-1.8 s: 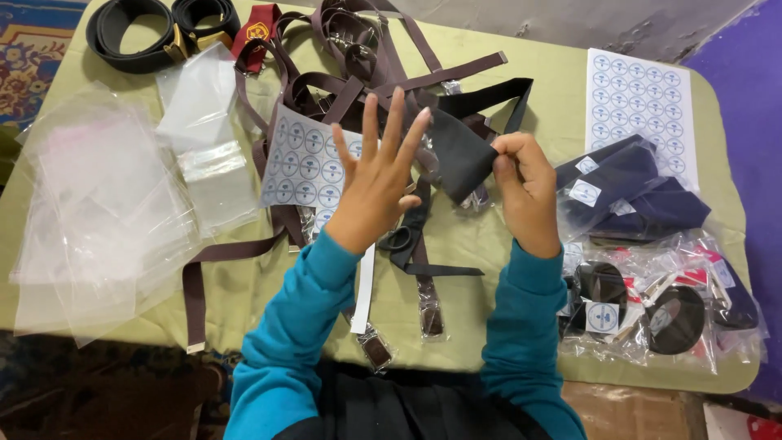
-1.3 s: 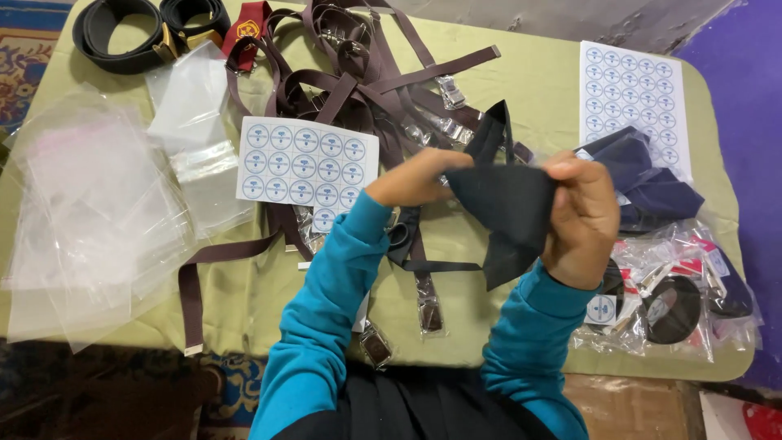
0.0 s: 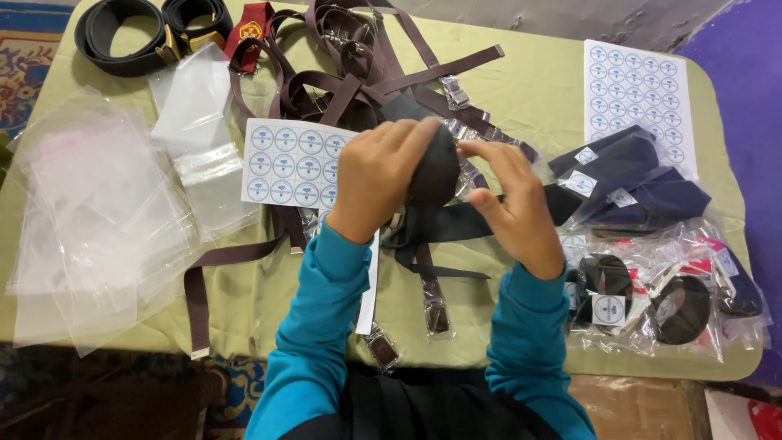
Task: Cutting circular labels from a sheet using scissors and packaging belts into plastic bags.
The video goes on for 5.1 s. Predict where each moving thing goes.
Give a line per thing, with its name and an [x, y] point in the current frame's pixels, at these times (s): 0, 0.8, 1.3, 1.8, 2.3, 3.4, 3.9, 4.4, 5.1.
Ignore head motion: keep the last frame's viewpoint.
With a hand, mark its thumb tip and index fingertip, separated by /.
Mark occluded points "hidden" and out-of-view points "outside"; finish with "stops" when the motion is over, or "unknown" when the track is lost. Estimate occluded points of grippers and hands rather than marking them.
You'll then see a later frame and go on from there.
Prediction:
black necktie: [435, 171] [471, 200] [476, 184] [446, 161] [366, 176] [271, 227] [271, 165] [418, 221] [466, 191]
left hand: [422, 138]/[438, 121] [445, 144]/[456, 119] [438, 160]/[466, 153] [438, 154]/[457, 143] [329, 139]/[366, 132] [49, 191]/[43, 163] [71, 167]/[74, 138] [261, 370]/[317, 390] [446, 242]/[450, 225]
right hand: [467, 199]/[459, 146] [493, 238]/[473, 220] [479, 156]/[475, 157] [456, 178]/[453, 176] [406, 238]/[407, 229] [470, 264]/[460, 256] [514, 172]/[510, 159] [535, 143]/[558, 103] [537, 197]/[502, 153]

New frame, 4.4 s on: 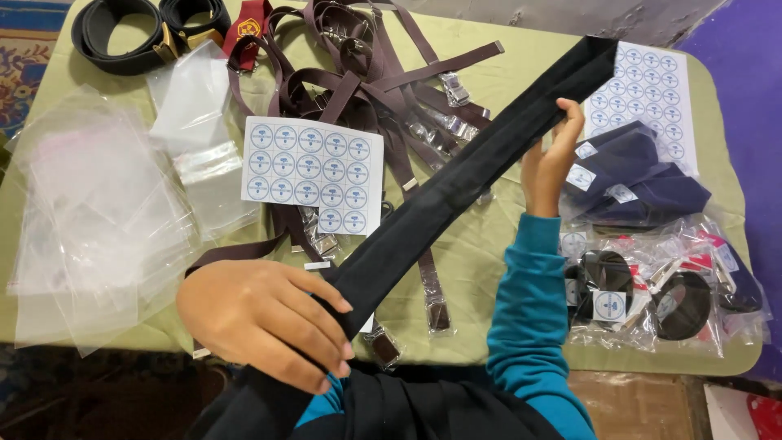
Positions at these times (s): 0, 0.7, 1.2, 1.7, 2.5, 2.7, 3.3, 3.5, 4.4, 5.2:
black necktie: [422, 218] [470, 187] [486, 178] [484, 151] [482, 152] [500, 138] [461, 165] [455, 171] [555, 187] [425, 212]
left hand: [269, 364]/[324, 385] [449, 238]/[454, 221] [426, 250]/[435, 218] [439, 187]/[457, 115] [447, 153]/[439, 132] [450, 141]/[453, 200] [466, 134]/[493, 154] [462, 130]/[486, 146] [449, 129]/[504, 191] [404, 119]/[439, 84]
right hand: [537, 140]/[561, 100] [541, 192]/[506, 148] [517, 195]/[528, 179] [552, 140]/[585, 112] [498, 157]/[503, 150] [522, 149]/[523, 149] [425, 236]/[427, 224] [494, 170]/[475, 140] [497, 152]/[518, 125] [414, 204]/[406, 171]

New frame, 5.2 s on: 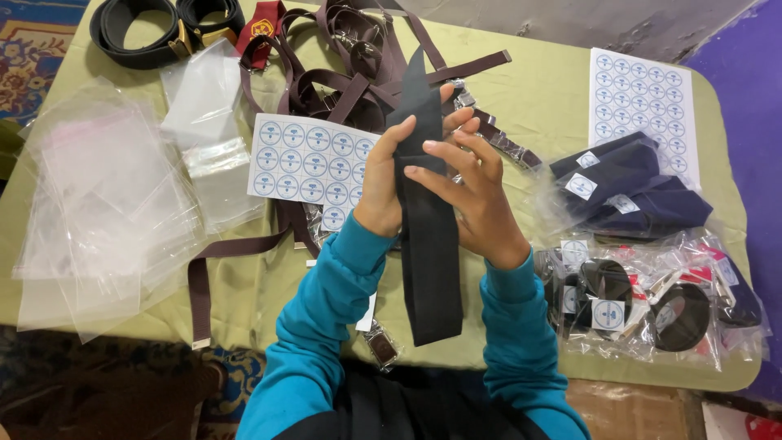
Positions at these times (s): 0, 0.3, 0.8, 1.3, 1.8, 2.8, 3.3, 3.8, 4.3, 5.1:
black necktie: [426, 214] [431, 202] [425, 205] [392, 134] [359, 147] [385, 159] [427, 195] [465, 159] [472, 152] [467, 152]
left hand: [410, 121]/[446, 88] [408, 128]/[457, 91] [417, 127]/[420, 69] [334, 133]/[416, 72] [375, 136]/[391, 86] [353, 108]/[376, 100] [410, 152]/[459, 168] [425, 121]/[435, 88] [227, 95]/[228, 81] [245, 146]/[204, 136]
right hand: [416, 205]/[410, 172] [425, 208]/[409, 179] [460, 202]/[441, 189] [435, 182]/[432, 174] [425, 203]/[446, 177] [438, 233]/[454, 148] [472, 275]/[427, 213] [460, 200]/[451, 159] [461, 174]/[492, 144] [452, 177]/[484, 148]

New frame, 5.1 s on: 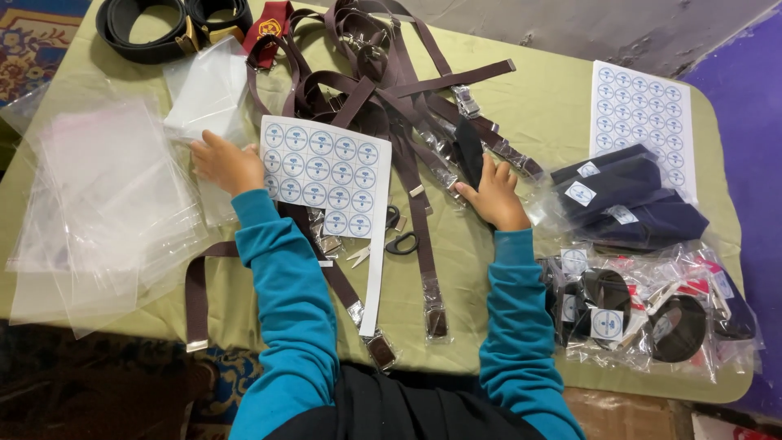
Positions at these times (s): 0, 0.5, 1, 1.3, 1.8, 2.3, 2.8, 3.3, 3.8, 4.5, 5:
black necktie: [473, 161] [474, 163] [481, 166] [492, 150] [492, 150] [492, 150] [492, 150] [492, 150] [490, 161] [511, 181] [496, 190]
narrow clear plastic bag: [210, 104] [221, 95] [379, 93] [419, 110] [426, 117] [431, 130] [441, 136] [450, 143] [338, 95] [363, 113] [369, 116]
left hand: [250, 147]/[209, 136] [228, 113]/[222, 103] [354, 93]/[370, 73] [407, 109]/[410, 93] [414, 113]/[402, 92] [397, 121]/[394, 93] [328, 93]/[321, 67] [368, 109]/[346, 99] [293, 88]/[277, 85] [412, 120]/[418, 119] [421, 136]/[426, 122]
right hand: [456, 185]/[487, 157] [457, 187]/[488, 158] [464, 185]/[497, 157] [467, 186]/[459, 154] [460, 178]/[471, 149] [491, 184]/[479, 204] [582, 190]/[582, 203] [609, 166]/[596, 171] [460, 181]/[502, 151] [504, 187]/[514, 129] [482, 205]/[474, 151]

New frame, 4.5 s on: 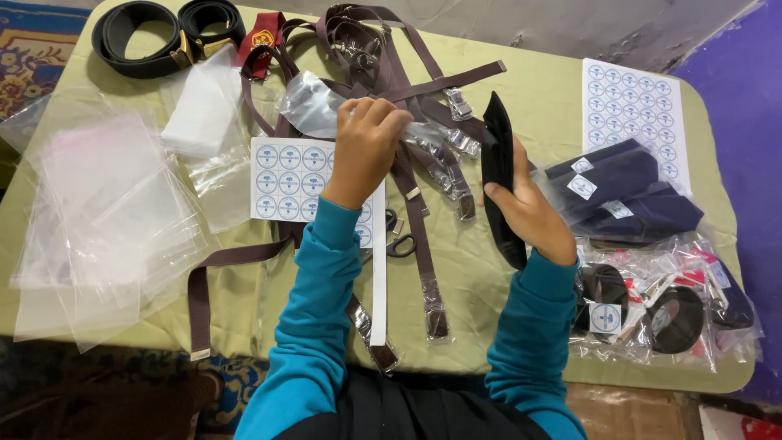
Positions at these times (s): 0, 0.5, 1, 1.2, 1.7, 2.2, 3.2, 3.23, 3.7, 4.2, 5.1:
black necktie: [500, 177] [486, 187] [487, 188] [484, 188] [484, 186] [472, 197] [455, 170] [455, 170] [447, 179] [435, 188] [490, 203]
narrow clear plastic bag: [354, 116] [362, 120] [363, 119] [363, 121] [378, 136] [390, 126] [379, 158] [380, 158] [399, 180] [441, 186] [512, 194]
left hand: [402, 121]/[409, 121] [413, 137]/[416, 123] [421, 150]/[429, 133] [428, 151]/[432, 133] [447, 177]/[464, 164] [444, 163]/[457, 164] [442, 167]/[449, 163] [444, 167]/[451, 163] [463, 177]/[473, 168] [476, 182]/[484, 176] [450, 248]/[475, 181]
right hand: [496, 184]/[504, 127] [475, 202]/[465, 149] [480, 200]/[465, 155] [480, 201]/[463, 160] [479, 196]/[469, 162] [453, 228]/[486, 144] [493, 194]/[490, 166] [494, 193]/[490, 167] [485, 188]/[499, 177] [468, 205]/[476, 179] [547, 179]/[577, 175]

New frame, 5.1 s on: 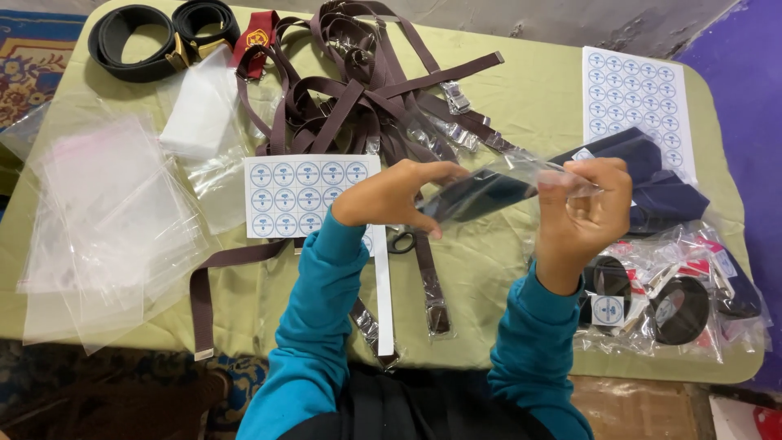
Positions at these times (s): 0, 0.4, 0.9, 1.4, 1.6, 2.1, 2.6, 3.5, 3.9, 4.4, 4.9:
partly cut sheet of round blue labels: [313, 198] [313, 198] [318, 203] [308, 163] [285, 121] [327, 119] [365, 125] [365, 209] [339, 184] [345, 162] [348, 159]
black necktie: [479, 196] [484, 145] [466, 179] stops
narrow clear plastic bag: [501, 186] [518, 160] [495, 185] stops
black-handled scissors: [393, 240] [393, 240] [393, 240] [393, 240] [393, 240] [372, 253] [482, 231] [443, 210] [450, 215] [436, 217] [415, 217]
left hand: [446, 243]/[470, 175] [450, 146]/[447, 117] [341, 165]/[330, 124] [300, 138]/[300, 123] [251, 112]/[238, 108] [284, 94]/[280, 94] [337, 99]/[330, 99] [422, 203]/[416, 190] [391, 205]/[397, 210] [388, 203]/[387, 209] [391, 206]/[390, 207]
right hand: [541, 170]/[572, 164] [569, 160]/[584, 164] [461, 266]/[458, 197] [407, 233]/[399, 227] [415, 232]/[418, 219] [406, 233]/[392, 234] [469, 255]/[472, 242] [422, 202]/[445, 191] [437, 219]/[445, 218] [434, 229]/[433, 237] [424, 238]/[413, 256]

